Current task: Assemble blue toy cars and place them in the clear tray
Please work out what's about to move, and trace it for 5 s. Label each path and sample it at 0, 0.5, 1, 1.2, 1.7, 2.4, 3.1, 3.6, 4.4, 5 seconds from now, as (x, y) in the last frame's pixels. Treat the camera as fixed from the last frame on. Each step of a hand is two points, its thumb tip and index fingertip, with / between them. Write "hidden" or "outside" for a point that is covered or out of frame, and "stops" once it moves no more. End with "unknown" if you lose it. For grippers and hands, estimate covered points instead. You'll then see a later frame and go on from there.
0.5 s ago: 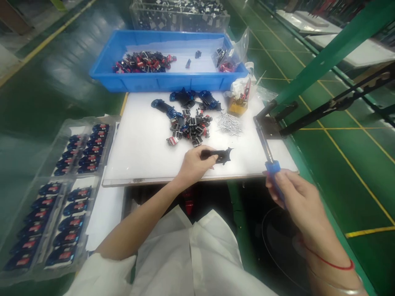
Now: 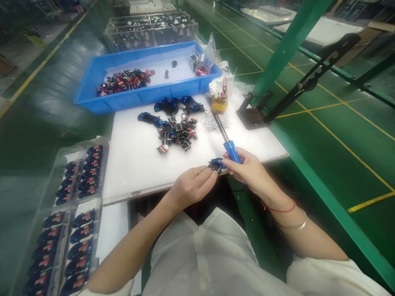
blue-handled soldering iron: (228, 144) (223, 141) (171, 136) (153, 144) (187, 152) (197, 155) (204, 169) (205, 169) (197, 161) (190, 156)
blue and black toy car body: (214, 166) (199, 161) (171, 183) (170, 190) (165, 184) (176, 181) (186, 178) (187, 177) (185, 179) (177, 173)
small red and black car part: (163, 149) (163, 149) (163, 149) (161, 153) (192, 162) (200, 164) (195, 175) (196, 173) (193, 179) hidden
left hand: (212, 179)/(219, 180) (196, 169)/(191, 154) (166, 191)/(162, 176) (167, 199)/(163, 183) (161, 192)/(157, 177) (171, 188)/(168, 172) (190, 191)/(183, 169) (191, 190)/(184, 170) (174, 182)/(180, 168) (184, 180)/(182, 172)
right hand: (220, 159)/(225, 158) (211, 156)/(218, 156) (174, 150)/(175, 151) (163, 155)/(161, 154) (183, 164)/(200, 164) (198, 167)/(200, 167) (194, 177)/(195, 176) (194, 175)/(197, 176) (188, 178)/(191, 176) (184, 175)/(186, 174)

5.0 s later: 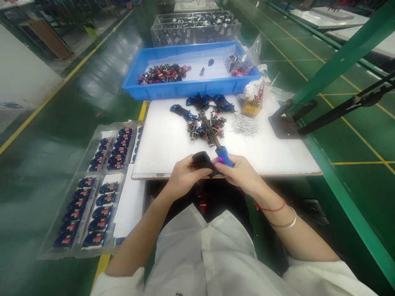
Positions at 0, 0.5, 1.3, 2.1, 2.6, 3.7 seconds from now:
blue-handled soldering iron: (220, 149) (226, 141) (233, 167) (230, 168) (235, 165) (236, 164)
blue and black toy car body: (204, 162) (206, 159) (196, 145) stops
left hand: (211, 170)/(208, 163) (207, 157)/(206, 156) (195, 144)/(194, 139) stops
right hand: (213, 165)/(211, 166) (216, 158)/(215, 155) (241, 173)/(236, 170) (236, 173)/(231, 171) (242, 171)/(236, 169) (244, 170)/(240, 173)

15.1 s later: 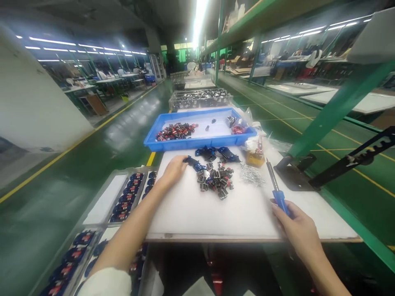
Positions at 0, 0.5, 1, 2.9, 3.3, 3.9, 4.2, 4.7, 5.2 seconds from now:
blue-handled soldering iron: (277, 192) (274, 192) (273, 192) hidden (308, 187) stops
blue and black toy car body: (193, 162) (187, 161) (185, 176) (229, 209) (227, 205) (224, 204) stops
left hand: (185, 164)/(188, 159) (185, 158)/(183, 157) (187, 177)/(177, 165) (223, 218)/(221, 198) (223, 217)/(219, 196) (220, 211)/(217, 192) stops

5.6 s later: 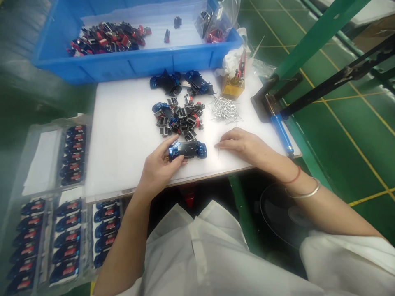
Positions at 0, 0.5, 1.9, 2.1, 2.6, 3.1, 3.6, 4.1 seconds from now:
blue and black toy car body: (188, 150) (189, 151) (197, 153) (197, 153) (197, 153) (194, 151) (198, 161) (209, 173)
thin metal pin: (218, 151) (221, 152) (195, 162) (195, 161) (196, 161) (194, 160) hidden hidden
left hand: (186, 156)/(178, 136) (185, 157)/(180, 137) (192, 164)/(190, 142) (193, 164)/(190, 142) (194, 163)/(190, 141) (193, 160)/(188, 140) (194, 163)/(192, 150) (204, 178)/(208, 175)
right hand: (223, 145)/(214, 151) (228, 151)/(225, 154) (207, 164)/(198, 166) (207, 165)/(200, 165) (207, 164)/(198, 167) (204, 161)/(199, 164) (207, 162)/(205, 167) (215, 171)/(213, 174)

